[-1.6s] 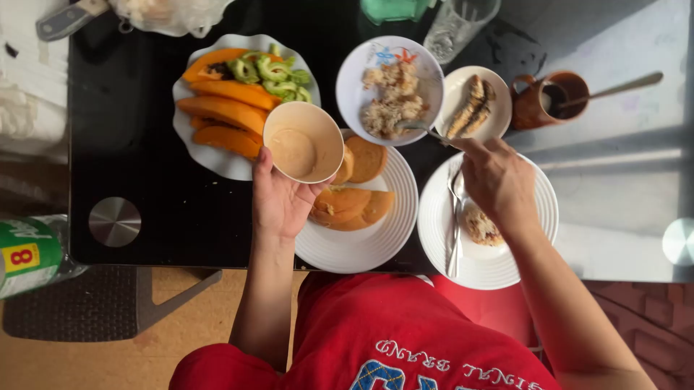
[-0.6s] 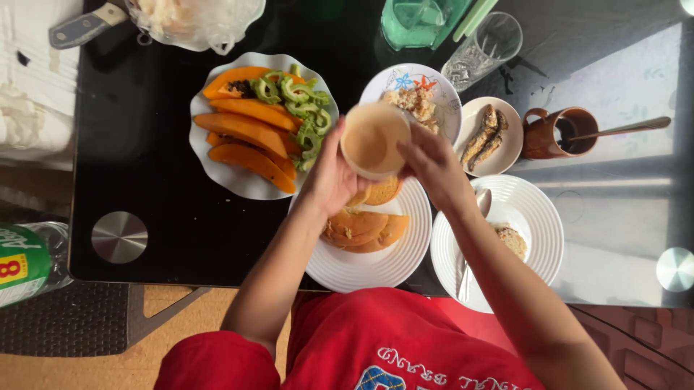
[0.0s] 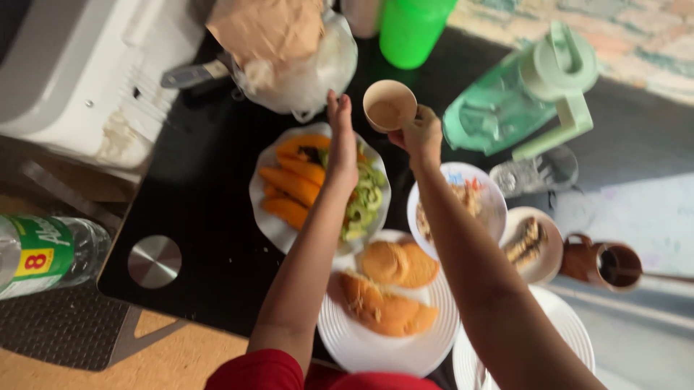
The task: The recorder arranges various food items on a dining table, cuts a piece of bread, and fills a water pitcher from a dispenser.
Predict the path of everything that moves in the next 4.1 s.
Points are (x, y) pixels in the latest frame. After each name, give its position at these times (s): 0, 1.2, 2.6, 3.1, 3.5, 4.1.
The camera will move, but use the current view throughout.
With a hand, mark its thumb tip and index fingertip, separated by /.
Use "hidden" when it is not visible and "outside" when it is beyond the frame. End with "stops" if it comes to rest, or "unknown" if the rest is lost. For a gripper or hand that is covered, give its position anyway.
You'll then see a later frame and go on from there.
scalloped plate of papaya and green slices: (317, 191) (350, 171) (366, 167) (350, 169) stops
left hand: (342, 100)/(328, 92) (270, 210)/(279, 195) (330, 210)/(326, 208) (317, 235)/(315, 231) (312, 274)/(313, 267) (373, 280)/(348, 254)
right hand: (402, 113)/(405, 106) (425, 156)/(416, 134) (487, 256)/(493, 245) (496, 251)/(508, 244) (478, 303)/(483, 291) (474, 302)/(481, 286)

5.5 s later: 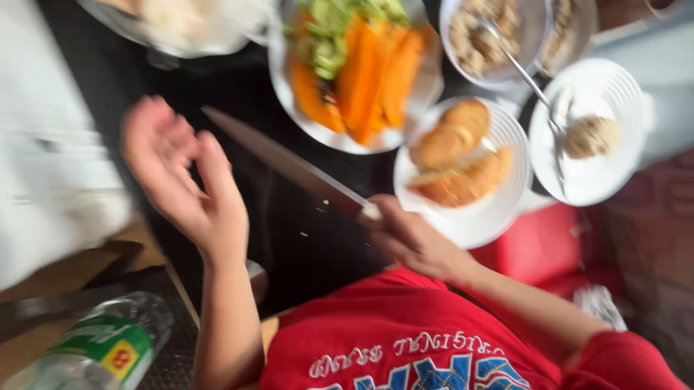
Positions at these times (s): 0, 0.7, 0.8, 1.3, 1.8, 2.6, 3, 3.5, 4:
large kitchen knife: (314, 182) (524, 207) (544, 201) (610, 157) (618, 127) (599, 115) (572, 167) (551, 207) (554, 208)
metal fork: (557, 146) (557, 146) (557, 146) (557, 146) (546, 139) (555, 150) (501, 161) (499, 189) (496, 179)
left hand: (206, 139)/(162, 116) (502, 193)/(496, 174) (513, 192)/(509, 170) (557, 148)/(553, 149) (550, 138)/(539, 143) (560, 157)/(554, 144) (497, 196)/(498, 175) (469, 212)/(483, 185) (478, 195)/(471, 198)
right hand: (381, 238)/(366, 216) (561, 264)/(561, 234) (570, 255)/(573, 227) (608, 223)/(631, 189) (596, 188)/(614, 176) (583, 180)/(604, 167) (594, 227)/(606, 201) (585, 259)/(583, 231) (605, 261)/(586, 229)

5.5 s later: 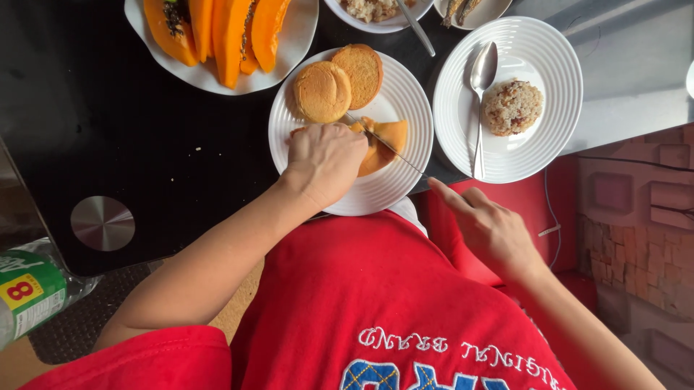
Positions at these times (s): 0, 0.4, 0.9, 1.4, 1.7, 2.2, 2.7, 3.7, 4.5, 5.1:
large kitchen knife: (407, 161) (410, 164) (403, 156) (420, 173) (422, 176) (438, 185) (434, 183) (422, 191) (402, 191) (385, 193)
metal fork: hidden hidden hidden hidden hidden hidden (364, 141) (355, 135) (343, 147) hidden
left hand: (341, 147)/(339, 157) (341, 146)/(337, 156) (342, 147)/(338, 158) (345, 147)/(341, 155) (345, 148)/(340, 154) (345, 147)/(341, 152) (344, 150)/(342, 153) (334, 148)/(331, 156) (316, 150)/(319, 157) (333, 147)/(327, 151)
right hand: (475, 214)/(441, 179) (474, 220)/(447, 189) (447, 203)/(428, 170) (480, 234)/(455, 193) (491, 242)/(465, 200) (498, 249)/(478, 207) (493, 246)/(474, 204) (468, 263)/(459, 222) (429, 256)/(427, 215) (407, 265)/(402, 224)

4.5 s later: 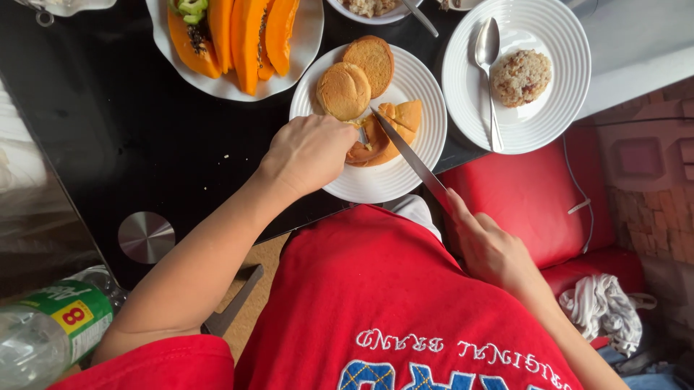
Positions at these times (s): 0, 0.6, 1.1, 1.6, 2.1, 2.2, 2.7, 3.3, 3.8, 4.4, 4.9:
large kitchen knife: (423, 172) (406, 177) (411, 186) (415, 180) (414, 180) (416, 183) (417, 189) (425, 206) (428, 191) (408, 168) (407, 170)
left hand: (336, 141)/(339, 148) (351, 138)/(345, 143) (348, 135)/(346, 140) (347, 136)/(346, 142) (348, 138)/(347, 144) (349, 136)/(347, 141) (352, 140)/(350, 145) (349, 141)/(348, 147) (353, 141)/(347, 137) (352, 138)/(351, 141) (355, 138)/(355, 141)
right hand: (459, 232)/(451, 192) (438, 245)/(428, 204) (437, 251)/(433, 210) (443, 248)/(440, 202) (450, 249)/(442, 198) (444, 251)/(441, 200) (443, 254)/(441, 204) (462, 271)/(449, 225) (460, 264)/(459, 213) (438, 234)/(432, 191) (443, 237)/(432, 193)

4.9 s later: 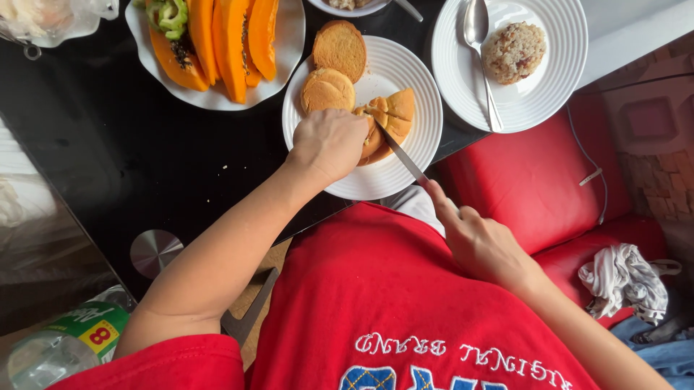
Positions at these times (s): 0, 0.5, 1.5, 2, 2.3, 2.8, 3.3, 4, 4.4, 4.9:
large kitchen knife: (408, 161) (406, 166) (444, 193) (467, 160) (422, 162) (423, 161) (416, 167) (408, 176) stops
left hand: (352, 134)/(352, 137) (351, 137)/(351, 140) (335, 139)/(338, 143) (344, 143)/(345, 147) (352, 151)/(352, 157) (316, 150)/(326, 154) (328, 147)/(331, 154) (333, 149)/(334, 158) stops
right hand: (451, 224)/(435, 182) (446, 225)/(428, 187) (493, 263)/(477, 212) (514, 222)/(498, 176) (482, 220)/(459, 175) (483, 215)/(460, 173) (471, 228)/(451, 183) (454, 235)/(434, 195) (446, 227)/(430, 190) (453, 231)/(434, 186)

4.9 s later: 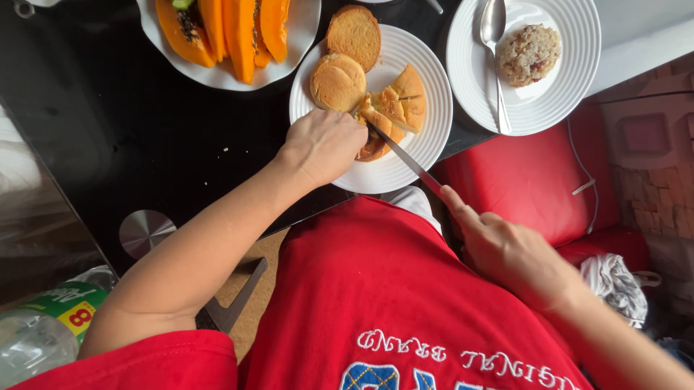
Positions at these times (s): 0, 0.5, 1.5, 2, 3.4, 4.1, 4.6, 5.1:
large kitchen knife: (416, 168) (408, 163) (415, 174) (418, 173) (409, 162) (405, 161) (437, 182) (427, 185)
left hand: (345, 138)/(344, 146) (352, 139)/(349, 145) (345, 137)/(346, 144) (346, 138)/(346, 147) (339, 140)/(347, 144) (336, 142)/(348, 144) (349, 154)/(360, 146) (337, 147)/(349, 147)
right hand: (459, 231)/(445, 184) (470, 224)/(436, 171) (472, 236)/(445, 194) (466, 221)/(447, 185) (454, 223)/(440, 175) (449, 215)/(431, 172) (490, 260)/(471, 199) (469, 244)/(455, 197)

